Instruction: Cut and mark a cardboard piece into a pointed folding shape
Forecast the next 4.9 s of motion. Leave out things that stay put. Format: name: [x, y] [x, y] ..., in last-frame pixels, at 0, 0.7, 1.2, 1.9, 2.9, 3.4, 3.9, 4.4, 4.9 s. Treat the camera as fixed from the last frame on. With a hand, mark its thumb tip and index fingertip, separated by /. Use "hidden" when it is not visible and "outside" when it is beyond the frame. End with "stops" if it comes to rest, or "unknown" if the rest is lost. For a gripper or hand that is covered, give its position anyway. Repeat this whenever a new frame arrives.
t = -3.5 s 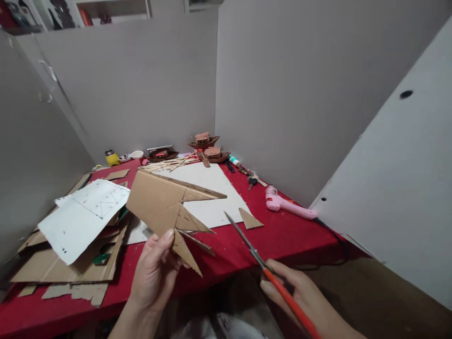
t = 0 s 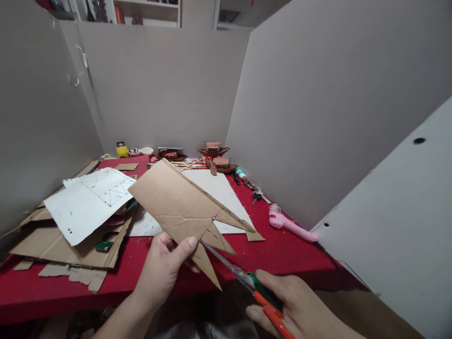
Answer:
brown cardboard piece with three points: [179, 205] [184, 207] [165, 204] [203, 224] [210, 232] [178, 208] [185, 213] [191, 216] [186, 216]
scissors with orange and green handles: [249, 282] [254, 291] [263, 272] [277, 242] [288, 251] [273, 271] [245, 312] [246, 307] [246, 305]
left hand: [198, 237]/[201, 240] [201, 240]/[205, 252] [184, 228]/[188, 229] [213, 248]/[219, 246] [215, 258]/[217, 253] [189, 234]/[190, 235] [200, 247]/[196, 243] [211, 249]/[209, 244] [210, 250]/[205, 247]
right hand: [246, 306]/[269, 311] [254, 320]/[266, 326] unknown

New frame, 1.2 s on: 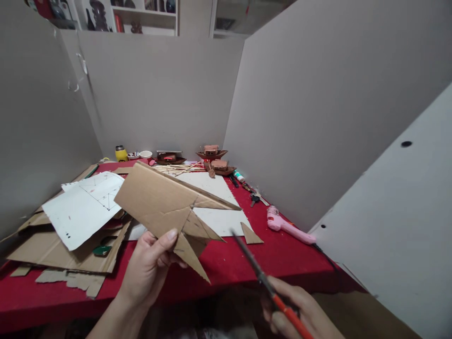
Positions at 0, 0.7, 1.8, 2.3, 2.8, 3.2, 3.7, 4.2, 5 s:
brown cardboard piece with three points: [162, 207] [201, 227] [208, 235] [175, 211] [183, 216] [189, 219] [184, 219] [195, 226] [186, 217]
scissors with orange and green handles: [261, 274] [273, 244] [284, 253] [270, 273] [244, 315] [244, 310] [245, 308] [243, 301] [250, 281]
triangular cardboard offcut: hidden hidden hidden hidden hidden hidden hidden [239, 262] [221, 258]
left hand: [181, 231]/[185, 232] [211, 250]/[217, 249] [212, 260]/[215, 256] [187, 237]/[188, 238] [198, 249]/[194, 246] [208, 251]/[207, 247] [207, 253]/[202, 249] [203, 260]/[197, 255] [190, 249]/[182, 247]

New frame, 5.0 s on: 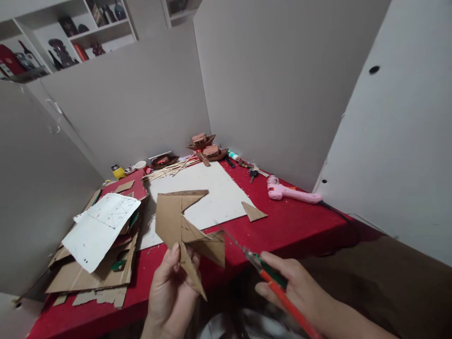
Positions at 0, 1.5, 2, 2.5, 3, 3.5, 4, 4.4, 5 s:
brown cardboard piece with three points: [174, 220] [206, 228] [203, 229] [199, 229] [181, 249] [189, 266] [195, 271] [194, 276] [182, 246]
scissors with orange and green handles: [256, 262] [253, 216] [264, 197] [249, 202] [244, 239] [237, 222] [234, 219] [235, 222] [267, 228]
triangular cardboard offcut: [213, 249] [242, 273] [248, 243] [224, 257] [159, 218] [185, 213] [188, 208] [192, 212] [252, 239]
left hand: [182, 249]/[175, 249] [216, 255]/[215, 252] [200, 264]/[191, 259] [201, 246]/[207, 235] [168, 225]/[169, 218] [184, 226]/[184, 216] [186, 224]/[189, 209] [188, 228]/[192, 215] [176, 223]/[175, 209]
right hand: [250, 282]/[272, 283] [238, 253]/[234, 249] [240, 224]/[245, 229] [223, 240]/[225, 235] [249, 265]/[268, 259] [250, 235]/[266, 231] [243, 234]/[262, 225] [250, 234]/[261, 226] [260, 243]/[280, 245]

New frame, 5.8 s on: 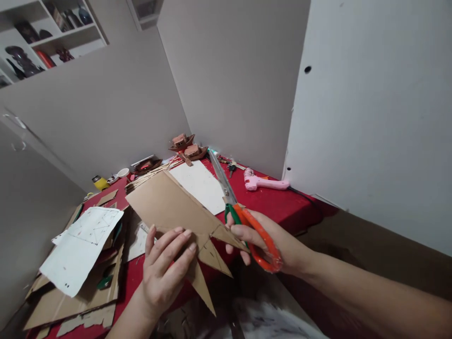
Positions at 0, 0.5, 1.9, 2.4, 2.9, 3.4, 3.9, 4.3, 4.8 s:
brown cardboard piece with three points: [178, 215] [184, 211] [154, 215] [158, 215] [161, 216] [162, 217] [159, 216] [166, 215] [164, 215]
scissors with orange and green handles: [231, 200] [239, 196] hidden [249, 269] [249, 270] [253, 272] stops
left hand: [183, 254]/[199, 249] [175, 242]/[174, 230] [175, 241]/[173, 238] [184, 241]/[181, 236] [184, 244]/[181, 238] [185, 246]/[183, 240] [185, 249]/[184, 241] [188, 250]/[187, 243] [188, 252]/[187, 244]

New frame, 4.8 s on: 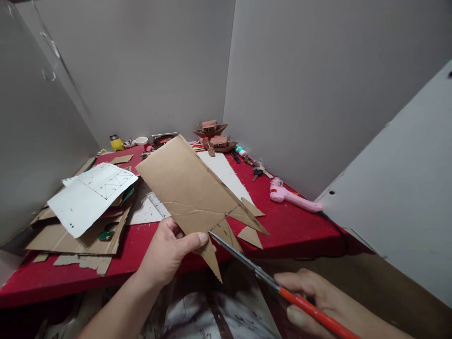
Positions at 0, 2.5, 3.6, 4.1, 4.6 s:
brown cardboard piece with three points: [189, 190] [218, 185] [219, 193] [189, 180] [192, 192]
scissors with orange and green handles: [267, 279] hidden hidden hidden [258, 230]
left hand: [209, 235]/[206, 226] [205, 242]/[204, 249] [208, 236]/[213, 228] [195, 207]/[192, 199] [195, 209]/[195, 207]

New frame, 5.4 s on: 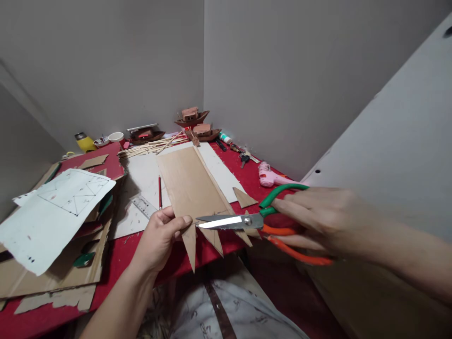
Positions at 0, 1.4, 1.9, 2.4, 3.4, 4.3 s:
brown cardboard piece with three points: [194, 190] [204, 198] [201, 193] [194, 182] [202, 175] [166, 170]
scissors with orange and green handles: [253, 221] hidden hidden [285, 197] [259, 180] [248, 260]
left hand: [194, 218]/[192, 218] [203, 227]/[203, 225] [203, 222]/[201, 221] [198, 219]/[198, 211] [209, 227]/[204, 219] [179, 204]/[179, 194]

